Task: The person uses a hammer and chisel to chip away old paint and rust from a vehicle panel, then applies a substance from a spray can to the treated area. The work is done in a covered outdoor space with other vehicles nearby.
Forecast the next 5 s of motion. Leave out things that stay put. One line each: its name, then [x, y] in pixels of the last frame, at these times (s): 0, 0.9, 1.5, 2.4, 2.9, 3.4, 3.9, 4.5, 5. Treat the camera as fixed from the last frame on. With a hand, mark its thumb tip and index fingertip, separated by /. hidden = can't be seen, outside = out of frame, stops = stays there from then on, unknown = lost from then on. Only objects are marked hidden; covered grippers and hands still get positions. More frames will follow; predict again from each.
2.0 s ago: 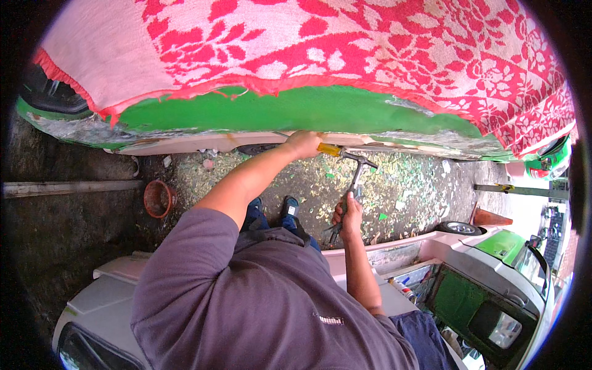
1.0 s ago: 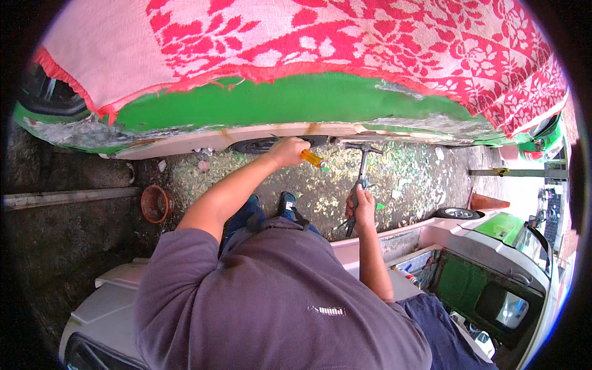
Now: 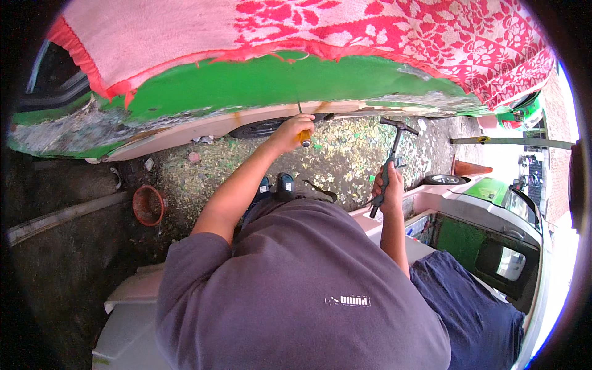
yellow-handled chisel: [303, 130] [318, 130] [335, 126] [347, 126] [341, 130] [344, 129] [337, 129] [314, 119] [335, 124]
metal hammer with blue-gray grip: [389, 162] [374, 153] [403, 136] [412, 152] [413, 148] [409, 153] stops
left hand: [306, 136]/[306, 133] [320, 135]/[321, 131] [337, 130]/[340, 126] [348, 130]/[351, 129] [343, 135]/[346, 131] [346, 133]/[349, 130] [340, 134]/[342, 130] [321, 121]/[321, 115] [337, 128]/[341, 123]
right hand: [393, 162]/[382, 172] [370, 161]/[374, 169] [403, 143]/[405, 149] [410, 158]/[409, 166] [412, 154]/[410, 162] [407, 158]/[405, 167] [407, 159]/[405, 167] [404, 159]/[405, 170] [402, 160]/[403, 171]

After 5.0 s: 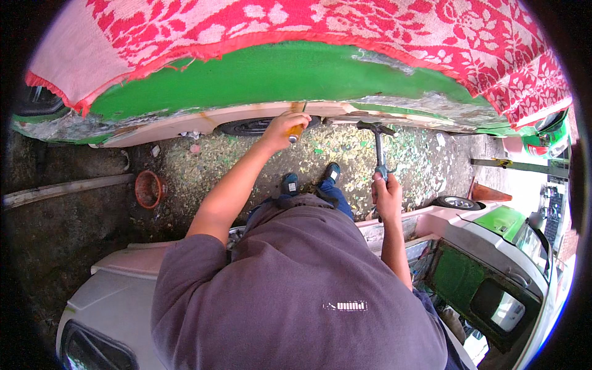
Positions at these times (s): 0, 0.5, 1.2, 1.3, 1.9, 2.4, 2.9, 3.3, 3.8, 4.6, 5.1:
yellow-handled chisel: [298, 127] [290, 126] [288, 128] [292, 130] [293, 130] [330, 130] [333, 130] [336, 132] [336, 127] stops
metal hammer with blue-gray grip: [381, 168] [383, 169] [382, 170] [382, 170] [379, 167] [379, 170] [386, 176] [383, 179] [382, 180] [381, 175] [370, 176]
left hand: [302, 131]/[304, 126] [293, 130]/[296, 125] [289, 131]/[294, 123] [291, 132]/[297, 126] [294, 134]/[299, 128] [330, 135]/[339, 135] [342, 140]/[341, 134] [347, 141]/[345, 137] [347, 134]/[345, 130] stops
right hand: [376, 174]/[377, 188] [377, 174]/[379, 189] [377, 175]/[378, 189] [377, 175]/[378, 190] [374, 172]/[376, 187] [374, 175]/[376, 187] [382, 179]/[380, 188] [379, 182]/[375, 190] [380, 182]/[374, 190] [382, 176]/[370, 183] [372, 176]/[358, 181]

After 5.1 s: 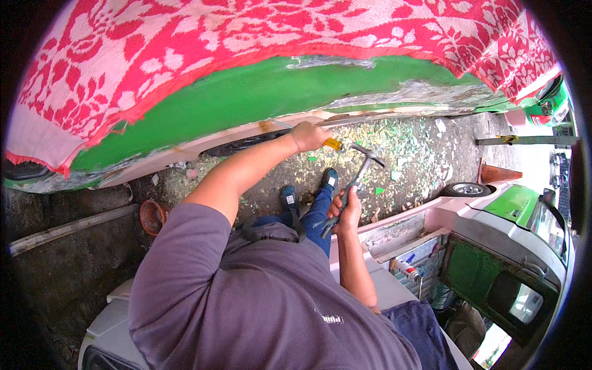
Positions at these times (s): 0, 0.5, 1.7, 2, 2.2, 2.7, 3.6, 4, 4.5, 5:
yellow-handled chisel: [313, 138] [312, 136] [296, 142] [250, 138] [220, 143] [227, 147] [233, 144] stops
metal hammer with blue-gray grip: [353, 187] [357, 187] [373, 180] [376, 166] [376, 155] [371, 135] [367, 158] [368, 147] [369, 141] [318, 132]
left hand: [327, 143]/[323, 138] [327, 142]/[323, 137] [302, 152]/[303, 141] [257, 135]/[254, 130] [230, 137]/[227, 135] [236, 148]/[224, 146] [221, 144]/[225, 146] [224, 142]/[226, 144] [224, 141]/[225, 144] [227, 135]/[225, 139]
right hand: [355, 187]/[341, 194] [361, 190]/[346, 198] [373, 184]/[362, 195] [379, 169]/[369, 182] [378, 155]/[372, 170] [372, 143]/[375, 152] [363, 181]/[365, 175] [367, 172]/[368, 165] [370, 166]/[370, 159] [331, 157]/[331, 132]

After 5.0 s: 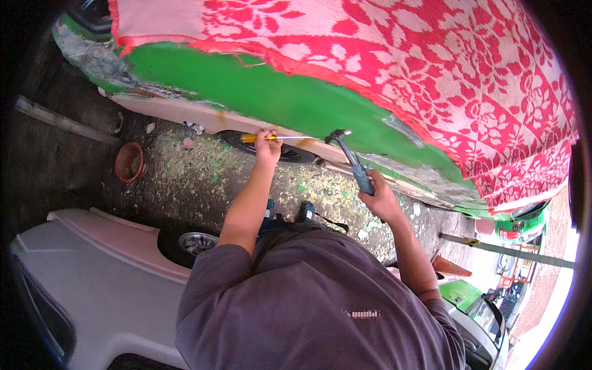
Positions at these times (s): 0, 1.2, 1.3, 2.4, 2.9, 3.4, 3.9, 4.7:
yellow-handled chisel: [270, 138] [270, 135] [271, 138] [277, 142] [285, 152] [297, 146] [292, 154] [311, 162]
metal hammer with blue-gray grip: [359, 171] [313, 154] [319, 154] [360, 181] [360, 190] [327, 204] [330, 206] [360, 223]
left hand: [267, 130]/[263, 132] [277, 135]/[274, 131] [277, 136]/[275, 132] [284, 147]/[286, 144] [291, 155]/[293, 149] [304, 147]/[303, 140] [299, 155]/[298, 146] [319, 165]/[320, 158]
right hand: [361, 194]/[367, 176] [322, 175]/[326, 151] [329, 175]/[333, 151] [356, 196]/[361, 189] [354, 203]/[360, 198] [327, 214]/[335, 205] [329, 222]/[337, 211] [349, 235]/[356, 231]

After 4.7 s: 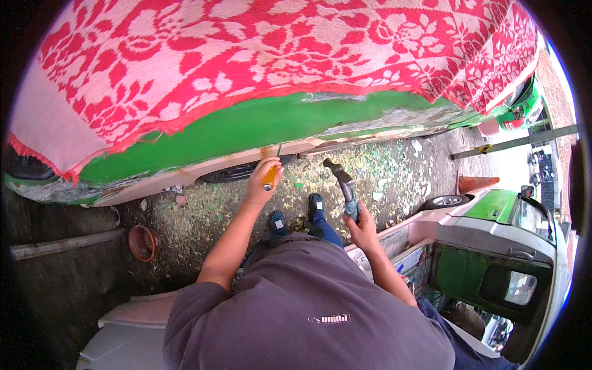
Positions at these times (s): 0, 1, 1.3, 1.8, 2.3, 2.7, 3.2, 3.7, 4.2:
yellow-handled chisel: [273, 171] [295, 163] [295, 163] [297, 157] [294, 169] [299, 166] [308, 166] stops
metal hammer with blue-gray grip: [350, 201] [373, 182] [368, 181] [336, 193] [342, 201] [353, 211] [369, 203] [348, 202] [350, 198]
left hand: [282, 169]/[279, 162] [303, 160]/[300, 155] [304, 160]/[301, 154] [301, 157]/[300, 152] [300, 169]/[299, 162] [303, 167]/[305, 162] stops
right hand: [344, 217]/[350, 210] [373, 195]/[378, 191] [370, 194]/[374, 188] [342, 207]/[349, 198] [344, 218]/[351, 208] [352, 224]/[358, 217] [369, 215]/[375, 210] [353, 215]/[358, 203] [354, 210]/[359, 203]

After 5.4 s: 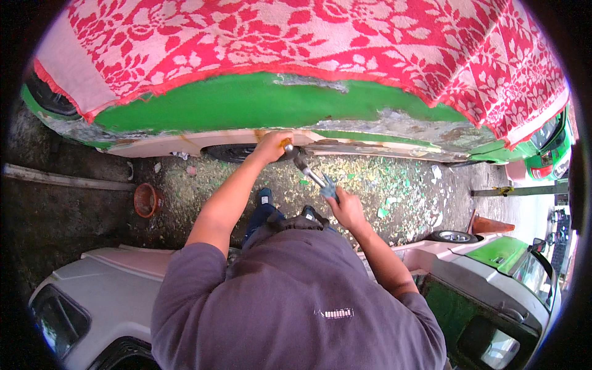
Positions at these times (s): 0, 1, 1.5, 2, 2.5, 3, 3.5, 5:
yellow-handled chisel: [286, 142] [344, 153] [401, 156] [419, 172] [436, 177] [438, 168] [435, 162] [437, 163]
metal hammer with blue-gray grip: [326, 188] [391, 210] [417, 243] [425, 257] [449, 248] [470, 215] [477, 196] [456, 189]
left hand: [287, 148]/[290, 144] [348, 160]/[348, 152] [404, 167]/[400, 160] [420, 179]/[418, 175] [435, 179]/[438, 180] [437, 173]/[441, 169] [434, 167]/[438, 163] [435, 167]/[439, 163]
right hand: [328, 202]/[336, 195] [384, 218]/[386, 219] [409, 243]/[407, 244] [421, 254]/[417, 256] [445, 248]/[441, 250] [466, 217]/[463, 220] [475, 197]/[473, 203] [457, 194]/[456, 195]

